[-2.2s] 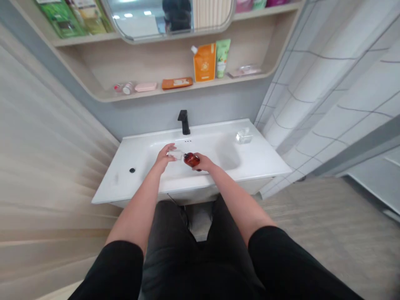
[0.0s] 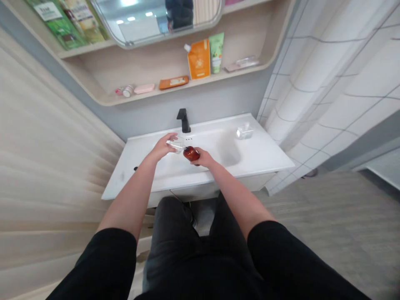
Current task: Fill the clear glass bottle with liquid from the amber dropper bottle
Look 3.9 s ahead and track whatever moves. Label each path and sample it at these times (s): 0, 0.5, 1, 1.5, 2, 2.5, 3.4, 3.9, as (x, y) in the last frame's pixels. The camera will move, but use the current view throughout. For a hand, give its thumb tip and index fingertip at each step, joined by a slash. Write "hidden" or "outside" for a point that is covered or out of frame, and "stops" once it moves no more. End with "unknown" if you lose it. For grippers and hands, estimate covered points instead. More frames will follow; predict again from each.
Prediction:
small clear glass bottle: (174, 147) (176, 142) (178, 140) (181, 138) (182, 135) (184, 134) (187, 132) (187, 133)
left hand: (176, 151)/(178, 135) (178, 148)/(180, 131) (178, 147)/(182, 130) (180, 145)/(184, 128) (182, 143)/(186, 127) (183, 143)/(189, 127) (185, 141)/(191, 127) (185, 142)/(193, 126)

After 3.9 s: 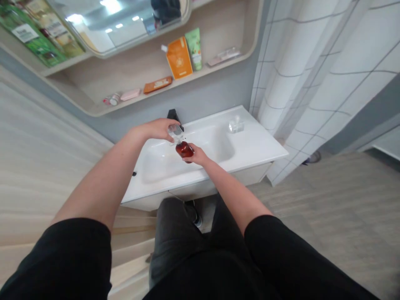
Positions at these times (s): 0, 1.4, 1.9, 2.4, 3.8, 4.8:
amber bottle: (184, 151) (192, 147) (242, 138) (250, 140) stops
small clear glass bottle: (176, 133) (162, 159) (167, 160) (166, 161) (186, 165) (190, 165)
white pump cap with tube: hidden (118, 185) (118, 185) (118, 185) (130, 175) (184, 159)
left hand: (174, 142)/(181, 126) (167, 163)/(160, 158) (172, 166)/(163, 157) (172, 167)/(162, 157) (140, 174)/(139, 170) (184, 165)/(187, 161)
right hand: (182, 160)/(184, 147) (185, 154)/(192, 142) (230, 143)/(244, 133) (244, 143)/(261, 132) (185, 174)/(191, 160) (184, 176)/(189, 161)

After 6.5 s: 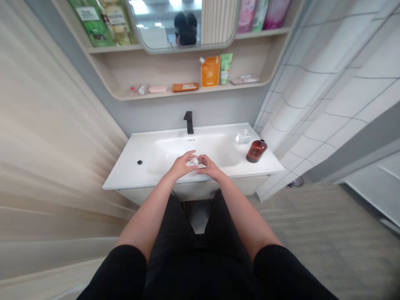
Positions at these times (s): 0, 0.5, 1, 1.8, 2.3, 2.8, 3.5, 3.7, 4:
small clear glass bottle: (196, 165) (195, 169) (165, 163) (131, 150) (135, 150) stops
white pump cap with tube: (194, 161) (195, 165) (157, 159) (126, 145) (131, 146) stops
square clear glass bottle: (242, 138) (242, 138) (242, 138) (242, 138) (242, 138) (242, 138) (204, 156) (192, 166) (188, 160)
white pump cap with tube: (246, 133) (246, 133) (246, 133) (246, 133) (246, 133) (231, 138) (207, 147) (193, 159) (187, 156)
left hand: (195, 166)/(194, 152) (198, 169)/(195, 158) (161, 161)/(157, 153) (133, 147)/(124, 142) (179, 170)/(180, 167) (178, 170)/(179, 168) (187, 173)/(185, 159) (192, 174)/(191, 158) (191, 169)/(185, 157)
right hand: (195, 173)/(198, 161) (196, 178)/(197, 164) (195, 166)/(196, 161) (194, 166)/(199, 164) (208, 151)/(210, 150) (235, 121)/(242, 123) (207, 150)/(206, 148) (197, 160)/(195, 158) (186, 168)/(187, 151)

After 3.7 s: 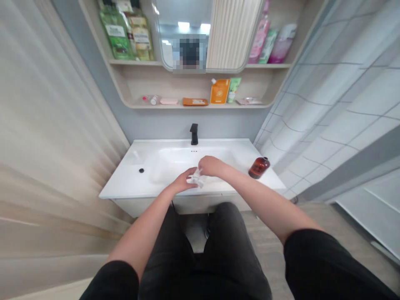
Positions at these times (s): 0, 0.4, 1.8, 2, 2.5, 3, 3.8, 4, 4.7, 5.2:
white pump cap with tube: (199, 171) (192, 168) (193, 171) (192, 171) (192, 172) (192, 171) (191, 165) (191, 165) (187, 165) (131, 183)
left hand: (197, 187)/(195, 169) (195, 181)/(189, 169) (196, 176)/(192, 170) (196, 177)/(192, 170) (195, 177)/(191, 171) (196, 177)/(191, 169) (193, 168)/(194, 163) (194, 167)/(196, 162) (191, 166)/(191, 162) (131, 177)/(129, 178)
right hand: (203, 172)/(200, 170) (190, 180)/(192, 162) (191, 184)/(193, 172) stops

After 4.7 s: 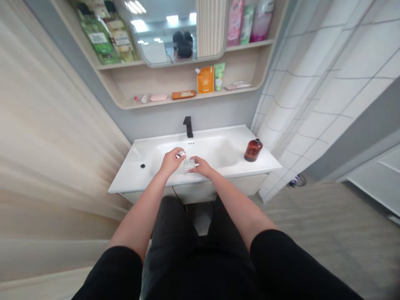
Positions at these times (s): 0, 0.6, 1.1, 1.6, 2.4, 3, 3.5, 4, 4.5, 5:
amber bottle: (253, 150) (253, 150) (253, 150) (253, 150) (253, 150) (226, 153) (206, 155) (194, 159) stops
square clear glass bottle: (189, 165) (190, 164) (190, 165) (190, 164) (185, 161) (182, 159) (179, 159) stops
white pump cap with tube: (181, 154) (132, 176) (125, 176) (128, 173) stops
left hand: (185, 156)/(185, 151) (133, 171)/(131, 173) (130, 173)/(126, 175) (168, 170)/(162, 157) (191, 166)/(184, 159) (188, 165)/(181, 158) (185, 164)/(178, 157) (183, 164)/(175, 156) stops
right hand: (188, 172)/(190, 161) (188, 172)/(190, 161) (189, 172)/(190, 161) (188, 171)/(190, 160) (205, 156)/(208, 153) unknown

